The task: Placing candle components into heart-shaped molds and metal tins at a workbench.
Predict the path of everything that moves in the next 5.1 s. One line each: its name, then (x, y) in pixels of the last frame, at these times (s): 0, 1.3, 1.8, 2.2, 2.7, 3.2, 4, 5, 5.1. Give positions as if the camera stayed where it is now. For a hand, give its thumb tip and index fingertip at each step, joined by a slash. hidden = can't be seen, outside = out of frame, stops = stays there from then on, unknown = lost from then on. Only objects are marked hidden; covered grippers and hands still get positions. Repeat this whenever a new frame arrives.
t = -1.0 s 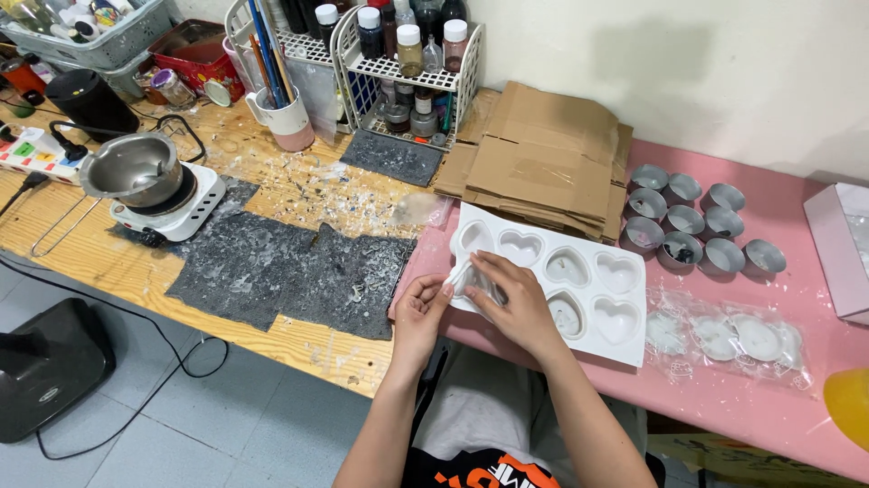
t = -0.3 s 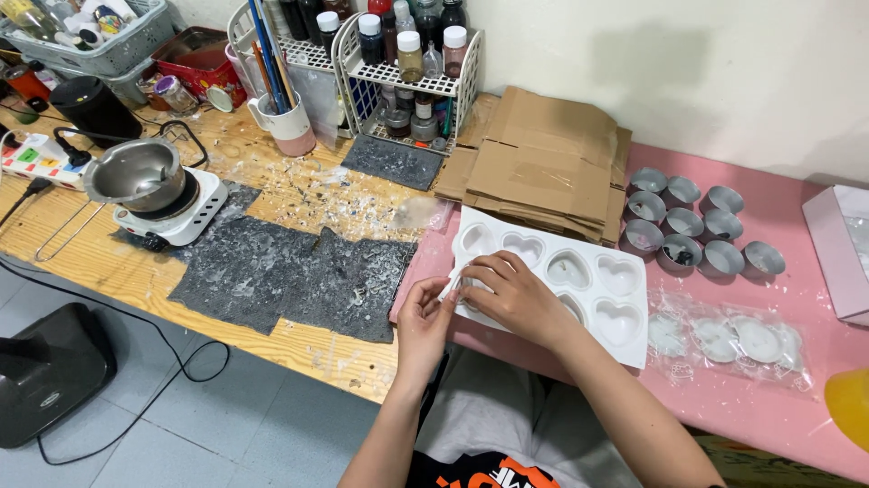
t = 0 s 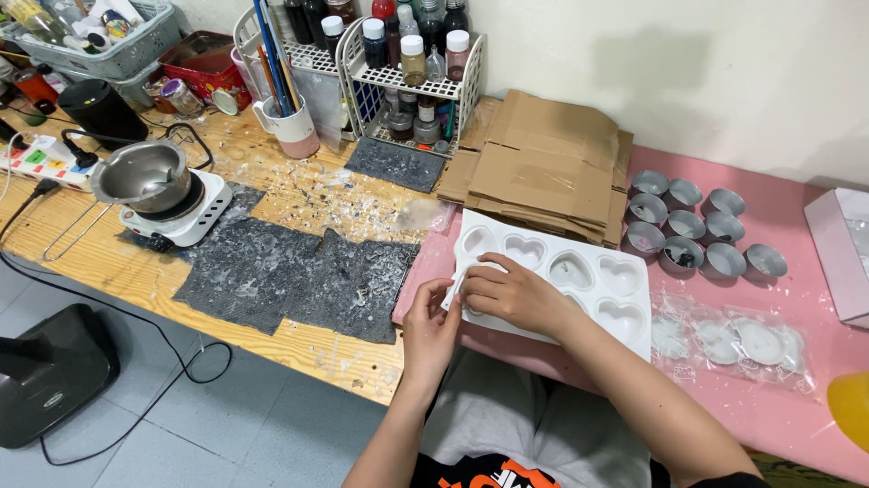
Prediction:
white heart-shaped candle: hidden (499, 258) (559, 299) (619, 329) (634, 331) (643, 335) (658, 338) stops
small clear plastic bag: (687, 338) (687, 338) (687, 338) (687, 338) (687, 338) (687, 338) (695, 338) (708, 322) (701, 323)
left hand: (457, 298)/(451, 283) (465, 297)/(454, 274) (528, 289)/(537, 284) (589, 318)/(595, 313) (610, 335)/(607, 309) (624, 334)/(617, 326) (626, 341)/(635, 323) (681, 330)/(683, 301) (691, 318)/(693, 288)
right hand: (479, 308)/(474, 300) (512, 250)/(511, 245) (579, 288)/(570, 281) (625, 330)/(615, 321) (631, 334)/(628, 327) (628, 334)/(633, 326) (693, 360)/(717, 346) (718, 364)/(737, 356) (702, 360)/(720, 351)

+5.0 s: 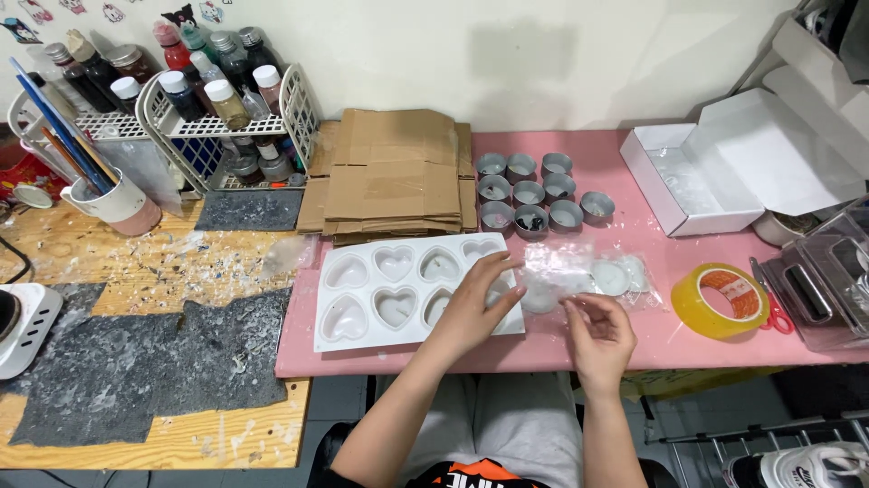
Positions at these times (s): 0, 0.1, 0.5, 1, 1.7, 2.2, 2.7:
small clear plastic bag: (558, 272) (552, 276) (533, 274) (523, 276) (470, 305) (470, 301) (477, 299)
left hand: (523, 293)/(519, 266) (527, 280)/(525, 252) (514, 286)/(523, 261) (500, 289)/(501, 280) (463, 292)/(469, 284) (458, 287)/(460, 277) (457, 296)/(454, 282)
right hand: (569, 308)/(580, 296) (556, 309)/(565, 297) (542, 274)/(540, 252) (531, 261)/(522, 250) (484, 286)/(477, 286) (483, 276)/(471, 276) (486, 270)/(471, 270)

